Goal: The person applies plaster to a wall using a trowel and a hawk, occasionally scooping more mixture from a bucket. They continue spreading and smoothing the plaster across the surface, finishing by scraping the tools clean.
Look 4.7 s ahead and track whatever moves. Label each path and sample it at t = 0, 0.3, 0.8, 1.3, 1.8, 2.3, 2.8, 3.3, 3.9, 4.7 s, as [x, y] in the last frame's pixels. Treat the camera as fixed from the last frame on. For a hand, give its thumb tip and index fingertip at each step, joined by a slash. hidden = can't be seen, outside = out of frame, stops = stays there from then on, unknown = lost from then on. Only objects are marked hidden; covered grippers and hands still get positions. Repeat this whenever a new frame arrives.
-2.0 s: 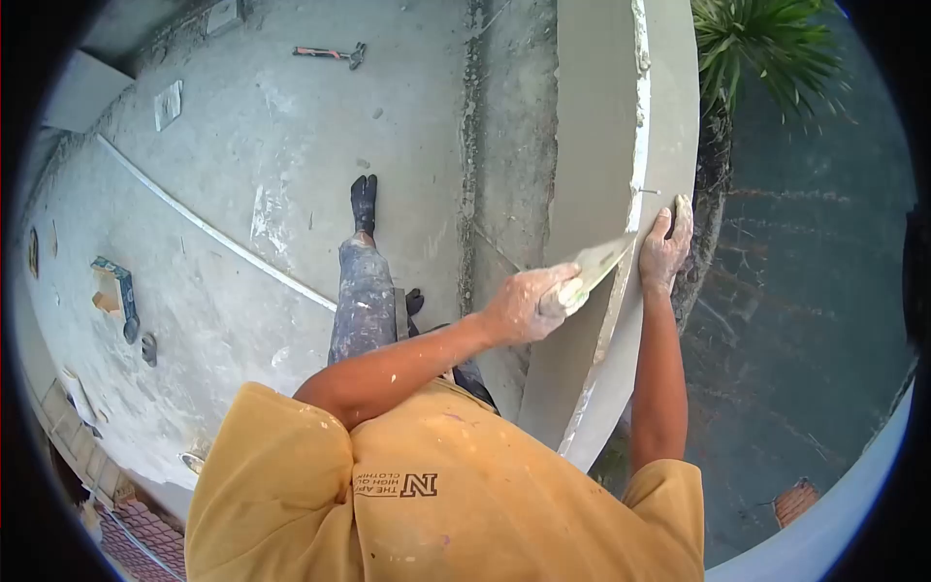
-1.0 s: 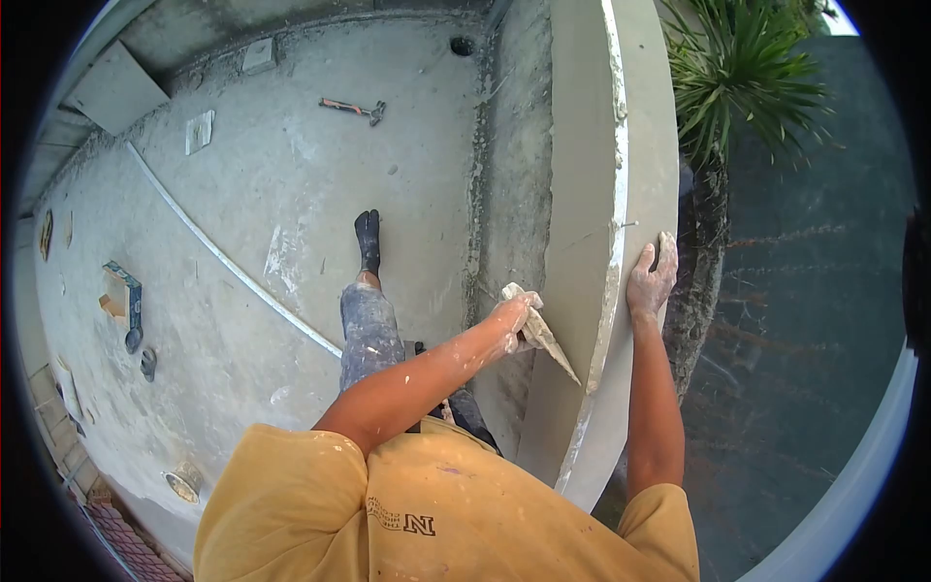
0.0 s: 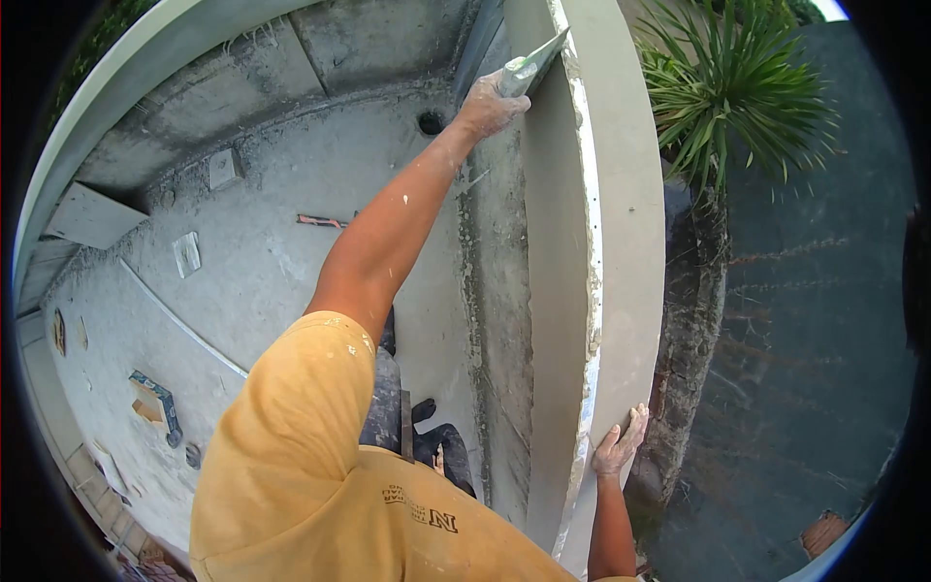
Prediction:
green rectangular plastering float: [531, 64] [538, 309] [456, 95] outside outside outside [479, 6] [491, 8] outside [503, 6]
left hand: [528, 102]/[527, 75] [521, 341]/[532, 309] [459, 129]/[451, 106] outside outside outside [488, 22]/[486, 16] outside/[496, 3] outside outside/[502, 7]
right hand: [617, 428]/[636, 409] [616, 430]/[635, 412] [642, 131]/[643, 110] [620, 111]/[623, 97] stops

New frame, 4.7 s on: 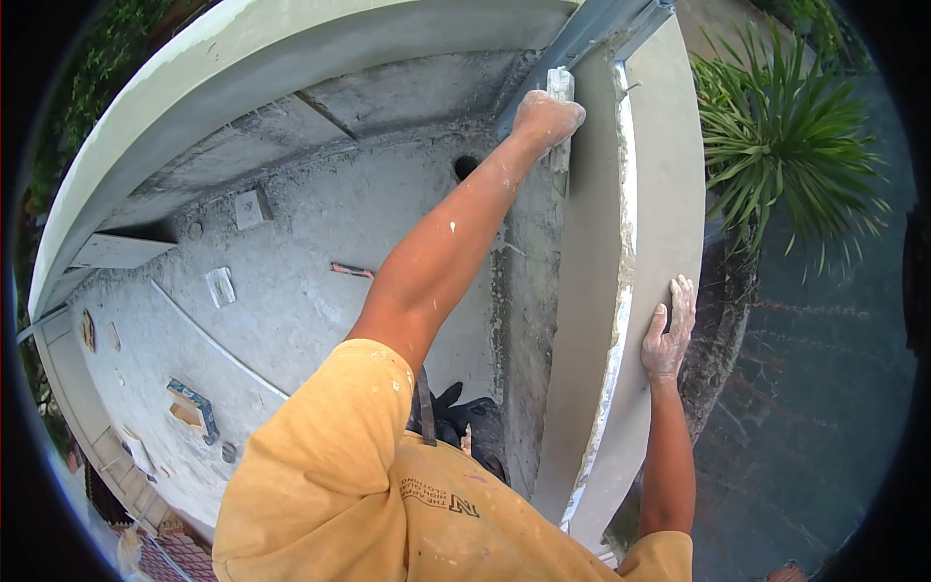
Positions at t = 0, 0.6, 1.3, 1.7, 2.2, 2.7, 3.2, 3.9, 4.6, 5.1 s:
green rectangular plastering float: [560, 119] [538, 131] [551, 83] [584, 221] [590, 277] [569, 110] [543, 280] [521, 255] [518, 164] [524, 148]
left hand: [572, 116]/[558, 115] [548, 118]/[539, 120] [554, 125]/[547, 95] [566, 252]/[574, 218] [577, 309]/[579, 267] [555, 151]/[561, 120] [529, 310]/[535, 280] [527, 290]/[521, 264] [534, 155]/[525, 155] [540, 140]/[530, 140]

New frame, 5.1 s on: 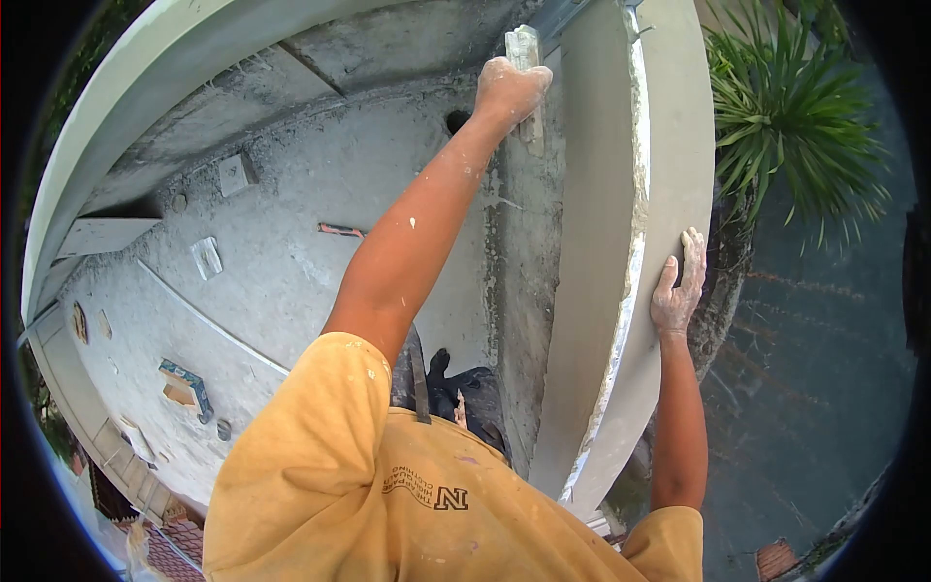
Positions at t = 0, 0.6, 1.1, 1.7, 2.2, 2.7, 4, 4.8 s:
green rectangular plastering float: [528, 87] [528, 87] [594, 63] [585, 184] [532, 185] [559, 76] [552, 154] [351, 417]
left hand: [546, 78]/[534, 81] [543, 69]/[533, 73] [596, 48]/[587, 46] [572, 215]/[576, 179] [542, 184]/[532, 188] [551, 114]/[544, 83] [570, 177]/[565, 146] [343, 427]/[343, 412]
right hand: [674, 261]/[686, 234] [675, 261]/[687, 235] [675, 261]/[687, 235] [674, 261]/[686, 235] [674, 261]/[686, 235] [676, 262]/[689, 236] [675, 260]/[688, 238] [505, 483]/[502, 475]

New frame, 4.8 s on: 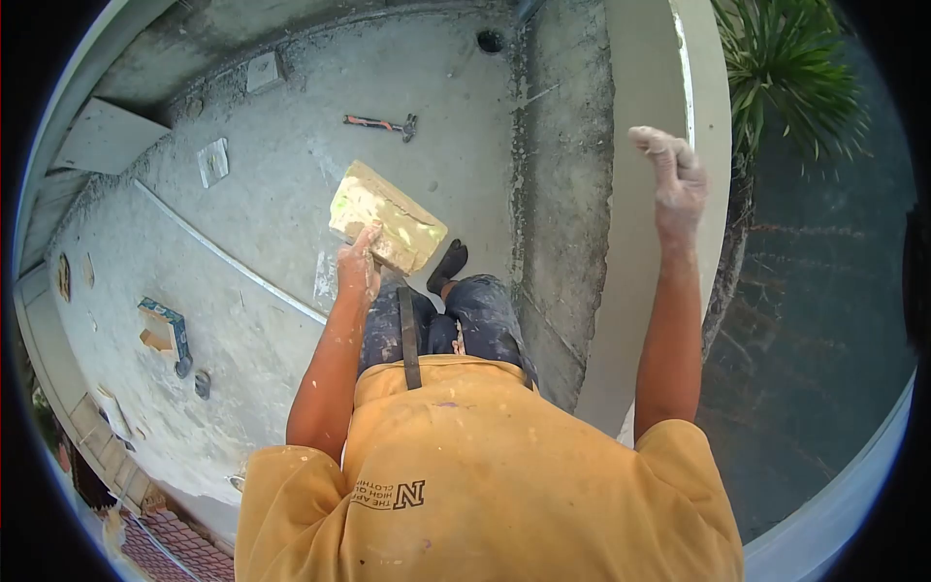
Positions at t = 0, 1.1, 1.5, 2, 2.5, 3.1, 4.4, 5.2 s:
green rectangular plastering float: [387, 220] [448, 356] [488, 349] [480, 343] [483, 352] [492, 418] [509, 387] [562, 393]
pointed trowel with wooden handle: hidden [484, 463] [449, 417] [442, 423] [435, 428] [454, 432] [437, 424] [437, 424]
left hand: [375, 228]/[375, 220] [450, 355]/[444, 345] [489, 346]/[487, 339] [481, 341]/[481, 337] [481, 345]/[486, 343] [500, 413]/[504, 410] [503, 382]/[514, 378] [494, 335]/[509, 316]
right hand: [651, 140]/[642, 138] [461, 452]/[454, 450] [444, 434]/[451, 434] [441, 426]/[444, 427] [435, 436]/[433, 435] [433, 431]/[433, 428] [474, 432]/[483, 440] [548, 410]/[561, 413]

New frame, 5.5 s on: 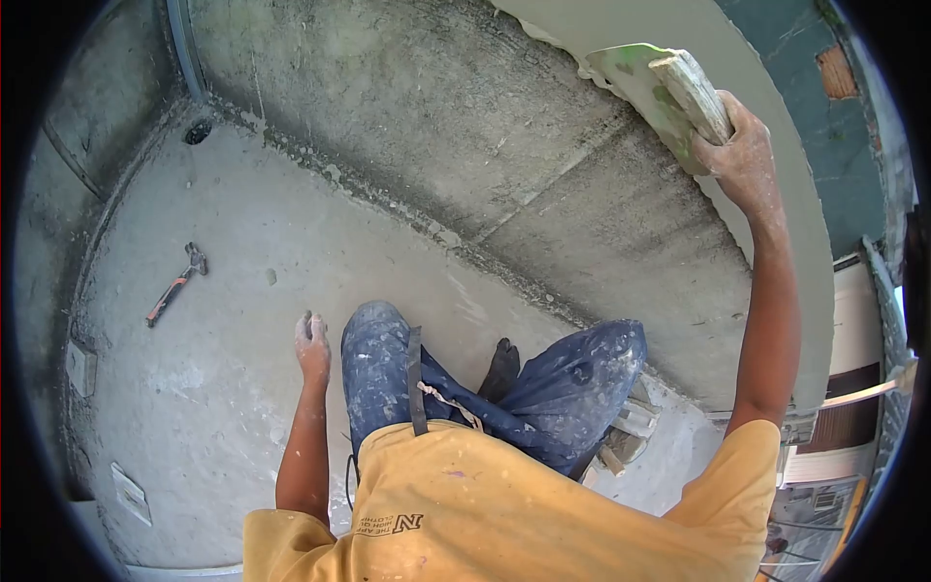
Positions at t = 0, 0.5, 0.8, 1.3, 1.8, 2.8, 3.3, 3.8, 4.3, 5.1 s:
green rectangular plastering float: [662, 105] [694, 103] [717, 80] [676, 66] outside outside outside outside outside outside
left hand: [316, 318]/[311, 314] [313, 373]/[288, 367] [316, 375]/[290, 367] [302, 371]/[275, 366] [296, 372]/[261, 384] [299, 376]/[244, 386] [301, 376]/[250, 388] [296, 376]/[243, 389] stops
right hand: [702, 130]/[703, 103] [733, 135]/[737, 106] [744, 110]/[749, 82] [711, 88]/[716, 62] [586, 9]/outside outside outside unknown

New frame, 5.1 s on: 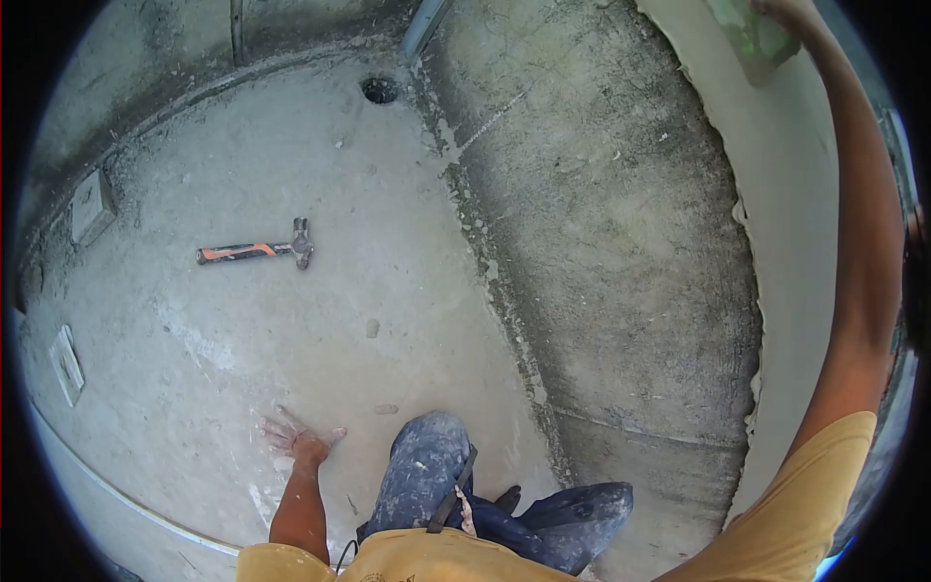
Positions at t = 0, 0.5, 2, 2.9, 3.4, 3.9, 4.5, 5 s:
green rectangular plastering float: [756, 35] [731, 9] [759, 541] [768, 517] [753, 508] [743, 556] [762, 544] [749, 547]
left hand: [344, 435]/[274, 408] [342, 434]/[274, 409] [345, 429]/[300, 404] [521, 557]/[508, 544] outside outside [574, 545]/[567, 528] [420, 450]/[406, 430]
right hand: outside outside [748, 549]/[756, 552] [770, 536]/[783, 527] [752, 516]/[761, 516] [730, 565]/[735, 568] [754, 557]/[770, 552] [745, 561]/[759, 562]

